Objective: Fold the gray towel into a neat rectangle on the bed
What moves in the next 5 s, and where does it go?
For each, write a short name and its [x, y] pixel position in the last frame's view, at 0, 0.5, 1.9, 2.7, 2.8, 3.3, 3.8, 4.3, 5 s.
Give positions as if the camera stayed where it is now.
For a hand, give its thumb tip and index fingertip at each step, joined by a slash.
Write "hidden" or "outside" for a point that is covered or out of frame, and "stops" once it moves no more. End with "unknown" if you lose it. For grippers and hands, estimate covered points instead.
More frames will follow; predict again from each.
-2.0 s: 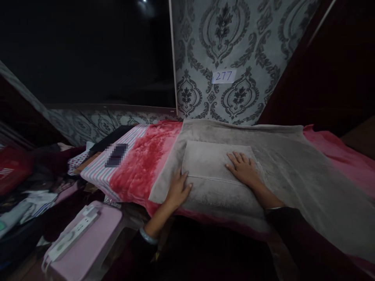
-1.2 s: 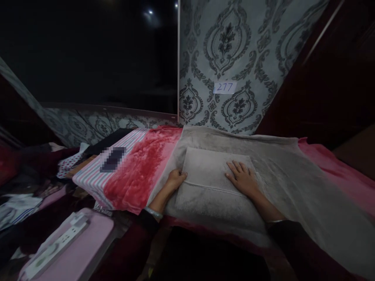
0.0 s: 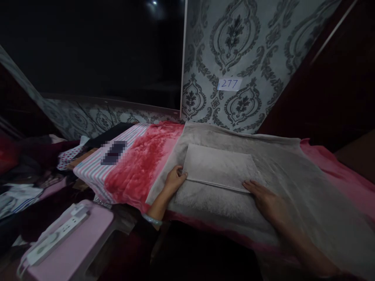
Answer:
folded gray towel: [217, 178] [215, 178] [215, 173] [228, 167] [220, 175] [220, 176] [221, 173] [221, 174] [222, 171]
left hand: [186, 173]/[184, 168] [189, 174]/[184, 161] [192, 174]/[190, 175] [203, 172]/[209, 173] [198, 192]/[203, 192] [195, 193]/[205, 186] [201, 195]/[207, 192] [193, 192]/[195, 183] [209, 200]/[214, 193]
right hand: [257, 195]/[241, 184] [219, 163]/[217, 153] [211, 148]/[210, 146] [269, 182]/[260, 178] [261, 205]/[251, 201] [265, 210]/[262, 196] [253, 208]/[258, 192] [255, 215]/[255, 214] [235, 220]/[231, 206]

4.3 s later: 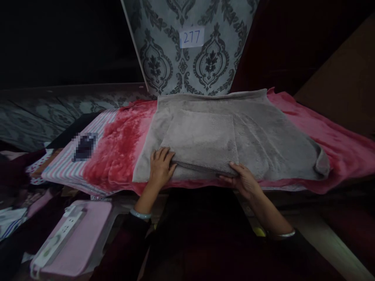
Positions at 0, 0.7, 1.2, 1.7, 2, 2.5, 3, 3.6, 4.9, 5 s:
left hand: [174, 162]/[175, 153] [189, 164]/[192, 156] [190, 160]/[194, 159] [201, 162]/[204, 163] [202, 167]/[204, 170] [200, 168]/[202, 170] stops
right hand: [227, 163]/[228, 163] [213, 172]/[208, 162] [213, 161]/[206, 160] [215, 160]/[205, 156] [216, 164]/[206, 162] [212, 128]/[207, 126] [201, 117]/[201, 115] [202, 114]/[200, 113] [195, 114]/[195, 115] [194, 113]/[193, 112]

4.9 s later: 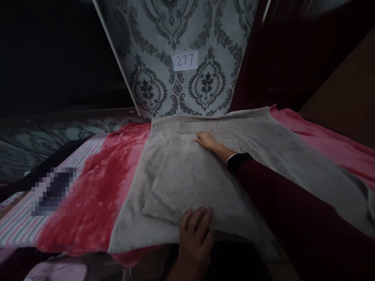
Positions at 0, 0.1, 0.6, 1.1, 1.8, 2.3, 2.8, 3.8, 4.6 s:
left hand: [208, 231]/[213, 235] [207, 231]/[213, 234] [204, 230]/[213, 232] [214, 231]/[220, 229] [202, 216]/[209, 198] [173, 196]/[169, 182] [156, 197]/[152, 187] [163, 203]/[164, 192] [173, 195]/[167, 181]
right hand: [195, 138]/[195, 139] [193, 138]/[193, 135] [180, 153]/[176, 144] [219, 190]/[209, 175] [228, 214]/[218, 192] [247, 225]/[237, 202] [267, 225]/[263, 217] [214, 212]/[214, 209] [234, 215]/[229, 204]

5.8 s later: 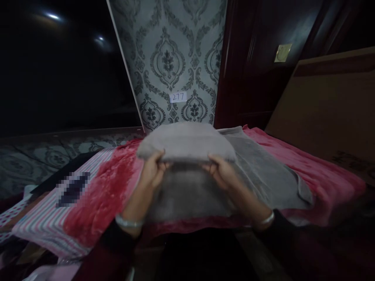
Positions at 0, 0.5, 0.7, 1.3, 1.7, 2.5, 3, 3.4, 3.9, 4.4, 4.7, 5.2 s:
folded gray towel: [187, 143] [187, 171] [187, 170] [188, 173] stops
left hand: [165, 153]/[162, 144] [168, 187]/[165, 181] [170, 192]/[165, 186] [158, 171]/[155, 167] [164, 156]/[160, 153] [184, 158]/[184, 153] [170, 156]/[167, 152] [171, 156]/[167, 151] [164, 181]/[163, 173] [159, 188]/[158, 178] stops
right hand: [208, 156]/[210, 151] [209, 188]/[212, 179] [212, 191]/[215, 182] [214, 167]/[215, 163] [209, 155]/[208, 151] [189, 158]/[187, 152] [197, 155]/[198, 151] [199, 154]/[200, 149] [220, 181]/[216, 172] [221, 188]/[218, 177] [224, 185]/[220, 177] [225, 198]/[219, 184]

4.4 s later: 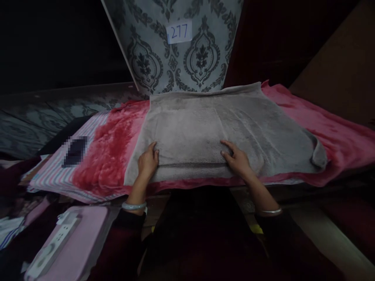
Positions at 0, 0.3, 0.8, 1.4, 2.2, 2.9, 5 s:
left hand: [156, 151]/[154, 142] [155, 151]/[153, 143] [157, 152]/[153, 144] [159, 152]/[158, 145] [186, 164]/[186, 151] [182, 167]/[185, 165] [156, 127]/[152, 123]
right hand: [222, 151]/[220, 141] [226, 149]/[222, 141] [225, 161]/[220, 148] [225, 159]/[218, 148] [200, 164]/[194, 153] [199, 155]/[188, 151] [214, 120]/[214, 121]

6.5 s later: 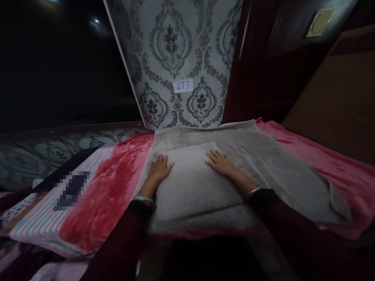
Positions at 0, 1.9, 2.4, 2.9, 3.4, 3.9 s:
folded gray towel: [193, 180] hidden [196, 172] [202, 180] [208, 176] [209, 177]

